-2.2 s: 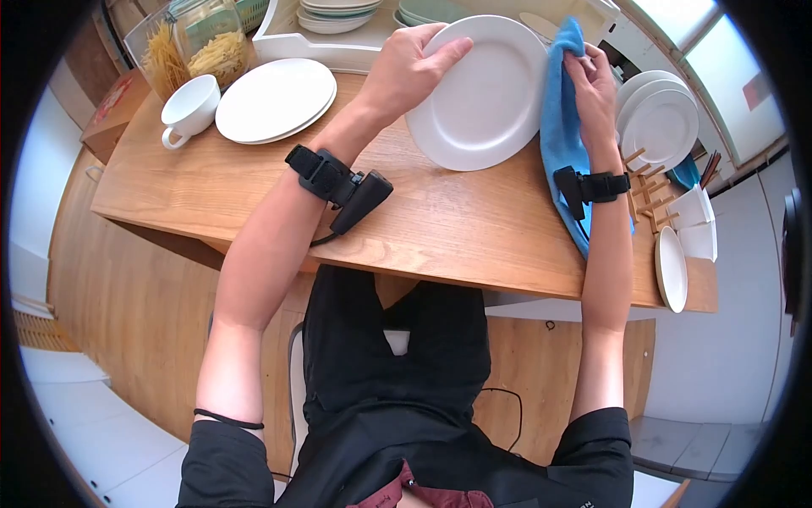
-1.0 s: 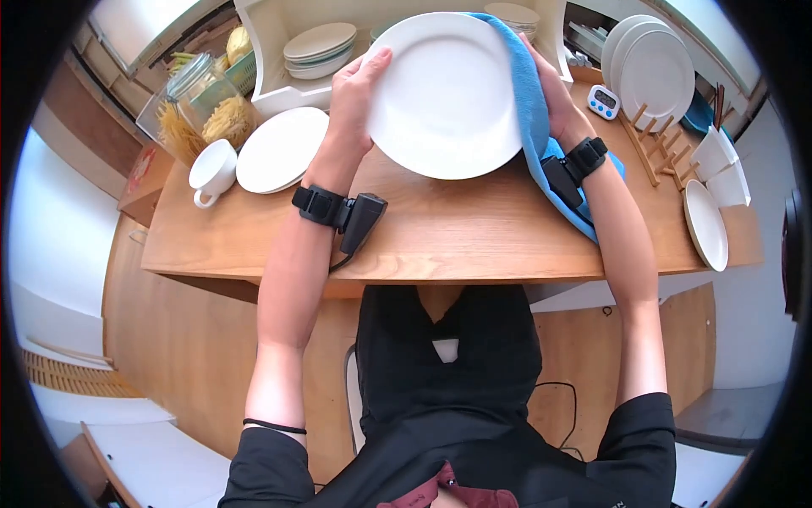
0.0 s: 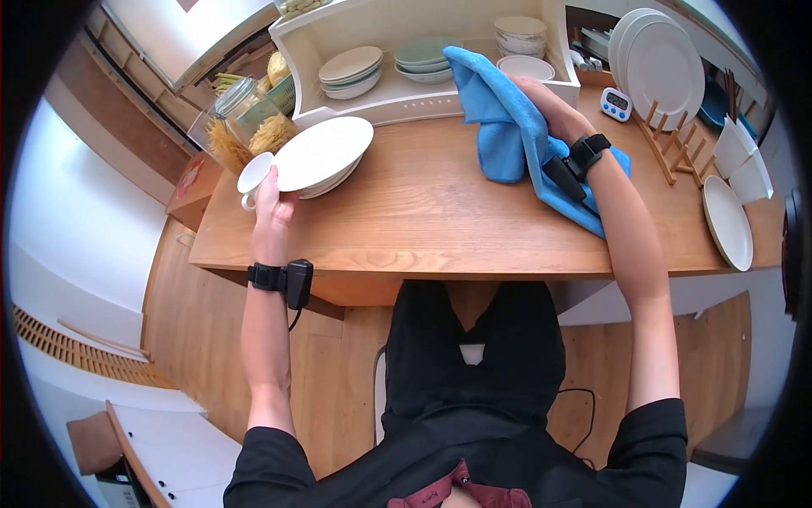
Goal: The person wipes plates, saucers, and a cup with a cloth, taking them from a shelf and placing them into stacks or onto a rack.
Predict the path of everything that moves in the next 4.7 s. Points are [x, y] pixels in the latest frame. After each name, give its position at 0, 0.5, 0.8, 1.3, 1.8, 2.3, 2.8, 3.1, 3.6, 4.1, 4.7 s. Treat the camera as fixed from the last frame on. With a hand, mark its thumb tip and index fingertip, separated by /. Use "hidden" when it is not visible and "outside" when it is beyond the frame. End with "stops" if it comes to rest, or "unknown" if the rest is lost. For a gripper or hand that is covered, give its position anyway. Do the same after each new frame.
left hand: [271, 164]/[275, 160] [277, 174]/[267, 164] [282, 185]/[262, 173] [280, 187]/[264, 170] [255, 185]/[332, 184] outside/[522, 433] [384, 434]/[507, 396] [456, 464]/[556, 413] [469, 461]/[565, 413] [484, 477]/[574, 425] [511, 481]/[583, 431]
right hand: [495, 74]/[487, 90] [496, 74]/[486, 88] [497, 75]/[486, 89] [497, 76]/[487, 91] [495, 84]/[485, 98] [491, 84]/[483, 101] [495, 89]/[486, 98] stops

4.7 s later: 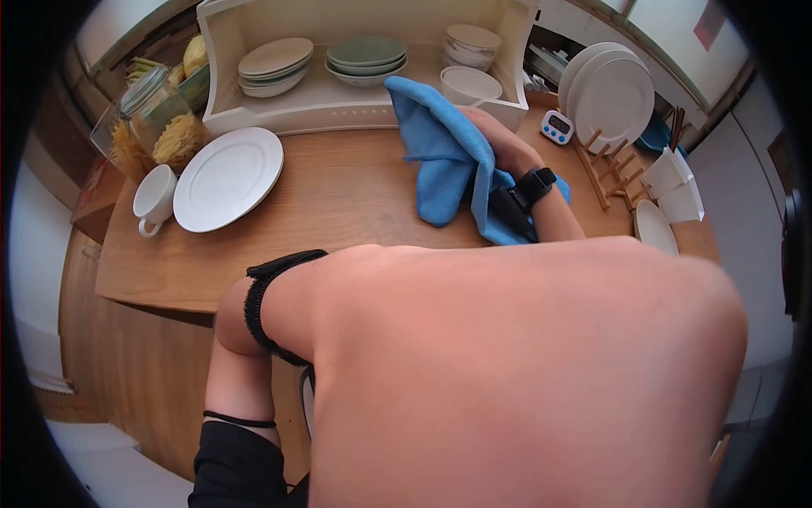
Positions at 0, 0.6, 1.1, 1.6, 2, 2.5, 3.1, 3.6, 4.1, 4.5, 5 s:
blue cloth: [458, 154] [457, 156] [458, 156] [492, 176] [561, 193] [557, 211] [557, 211] [557, 211] [557, 211] [557, 211] [542, 216]
large white rimmed plate: [614, 104] [614, 104] [614, 104] [614, 104] [614, 104] [614, 104] [610, 109] [624, 110] [551, 31] [408, 101] [395, 147]
left hand: outside/[606, 499] outside/[608, 493] outside/[617, 484] [521, 64]/[498, 113] [375, 64]/[379, 98] [374, 78]/[380, 84] [369, 77]/[379, 86] [368, 77]/[378, 85] [348, 42]/[381, 42] [324, 61]/[344, 62] [342, 91]/[354, 92]
right hand: [444, 111]/[429, 114] [445, 109]/[429, 114] [445, 109]/[429, 114] [461, 104]/[448, 115] [537, 139]/[540, 148] [607, 73]/[604, 52] [621, 88]/[613, 76] [651, 92]/[653, 87] [620, 15]/[622, 13] [473, 57]/[472, 57] [485, 168]/[486, 155]

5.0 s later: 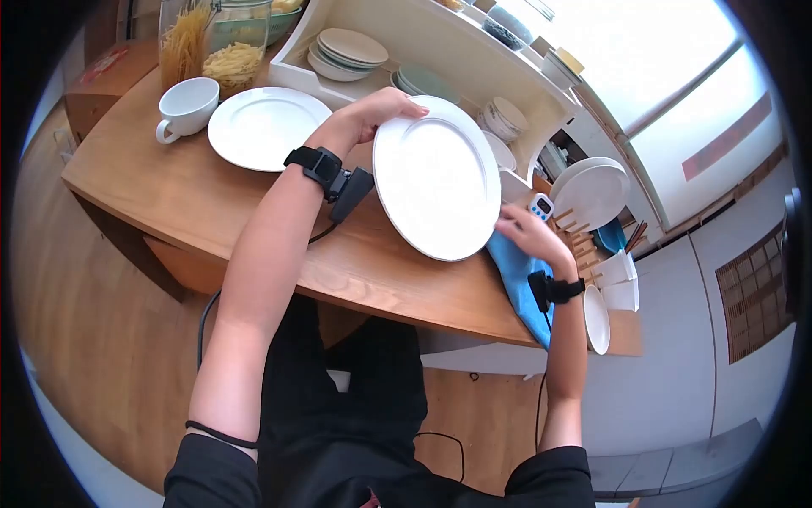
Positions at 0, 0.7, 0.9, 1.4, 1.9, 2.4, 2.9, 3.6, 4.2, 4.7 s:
blue cloth: [520, 273] [465, 251] [446, 242] [480, 237] [457, 259] [485, 252] [464, 259] [482, 267] [485, 253] [475, 260]
large white rimmed plate: [436, 178] [442, 193] [437, 195] [445, 199] [436, 202] [449, 203] [436, 204] [445, 206] [442, 197] [438, 193]
left hand: [428, 114]/[427, 119] [432, 122]/[429, 136] [431, 117]/[432, 136] [442, 123]/[437, 138] [432, 117]/[435, 135] [442, 118]/[438, 137] [436, 114]/[433, 134] [440, 117]/[439, 137] [435, 112]/[432, 128] [433, 114]/[428, 129]
right hand: [498, 222]/[497, 212] [452, 219]/[446, 197] [420, 192]/[415, 173] [473, 156]/[479, 145] [430, 208]/[422, 178] [485, 178]/[481, 164] [437, 209]/[428, 191] [457, 175]/[448, 158] [496, 187]/[480, 175] [451, 220]/[423, 208]

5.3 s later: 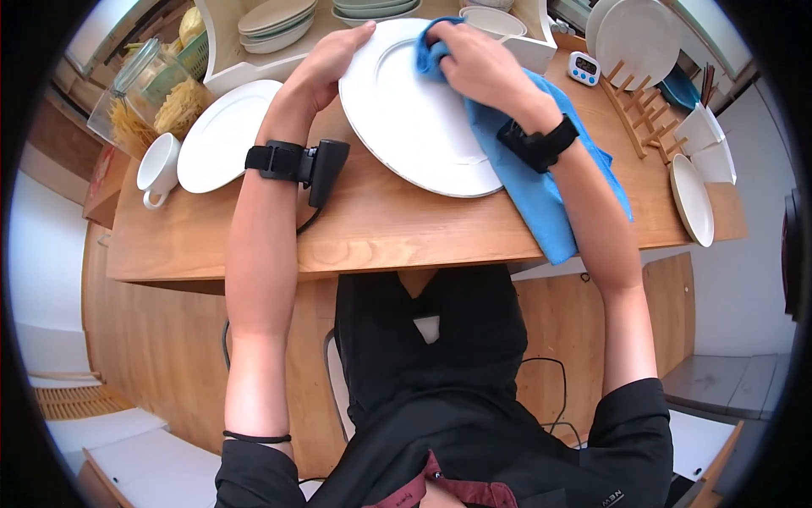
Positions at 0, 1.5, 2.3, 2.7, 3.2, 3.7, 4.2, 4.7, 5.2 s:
blue cloth: [523, 165] [581, 164] [604, 155] [544, 160] [544, 160] [544, 160] [544, 160] [544, 160] [599, 171]
large white rimmed plate: [429, 107] [439, 126] [439, 138] [437, 145] [441, 160] stops
large smooth white plate: [637, 44] [637, 44] [637, 44] [637, 44] [631, 44] [644, 57] outside [456, 35] [437, 65]
left hand: [373, 24]/[387, 43] [375, 57]/[371, 78] [369, 75]/[346, 98] [369, 96]/[346, 115] [365, 65]/[355, 69] [359, 39]/[355, 49] [362, 2]/[379, 37] outside/[378, 1] [356, 24]/[377, 26]
right hand: [450, 55]/[432, 39] [536, 93]/[519, 93] [583, 105]/[577, 83] [613, 91]/[608, 80] [637, 17]/outside [655, 33]/[652, 23] unknown

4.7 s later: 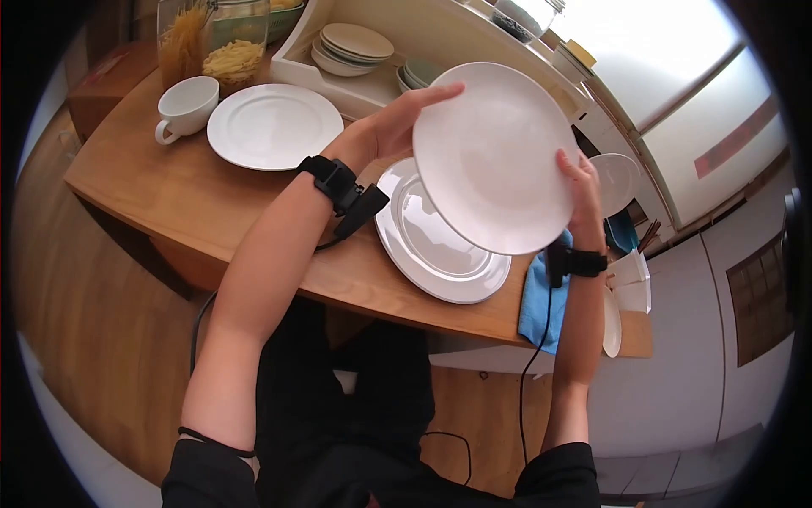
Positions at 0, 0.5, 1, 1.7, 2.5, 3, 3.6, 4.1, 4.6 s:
blue cloth: [540, 292] [552, 286] [566, 231] [546, 167] [589, 202] [559, 193] [547, 206] [515, 210] [552, 217]
large smooth white plate: [496, 157] [470, 172] [461, 178] [462, 177] [487, 177] [477, 168] [480, 197] [480, 185] [473, 153]
left hand: [457, 81]/[471, 107] [447, 115]/[450, 120] [447, 118]/[450, 125] [450, 108]/[461, 120] [461, 118]/[461, 123] [447, 106]/[460, 117] [469, 118]/[476, 131] [454, 107]/[469, 126] [432, 79]/[444, 91]
right hand: [563, 148]/[554, 145] [540, 229]/[545, 208] [594, 167]/[597, 156] [474, 165]/[462, 150] [546, 156]/[542, 151] [483, 164]/[471, 144] [503, 148]/[497, 133] [469, 160]/[461, 136] [511, 190]/[506, 175]

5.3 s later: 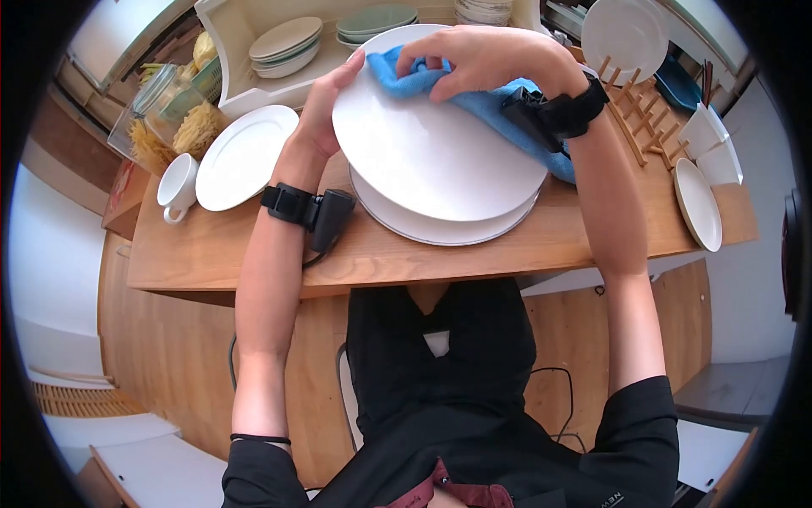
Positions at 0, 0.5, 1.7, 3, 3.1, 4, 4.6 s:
blue cloth: [488, 107] [551, 102] [547, 105] [509, 121] [482, 119] [521, 163] [463, 179]
large smooth white plate: [440, 123] [439, 137] [436, 157] stops
left hand: [357, 51]/[391, 60] [367, 63]/[394, 78] [376, 101]/[363, 124] [367, 109]/[364, 126] stops
right hand: [438, 86]/[408, 66] [505, 55]/[486, 35] [495, 57]/[481, 38] [446, 100]/[430, 83] [421, 106]/[404, 91] [534, 193]/[512, 183] [389, 145]/[368, 149]

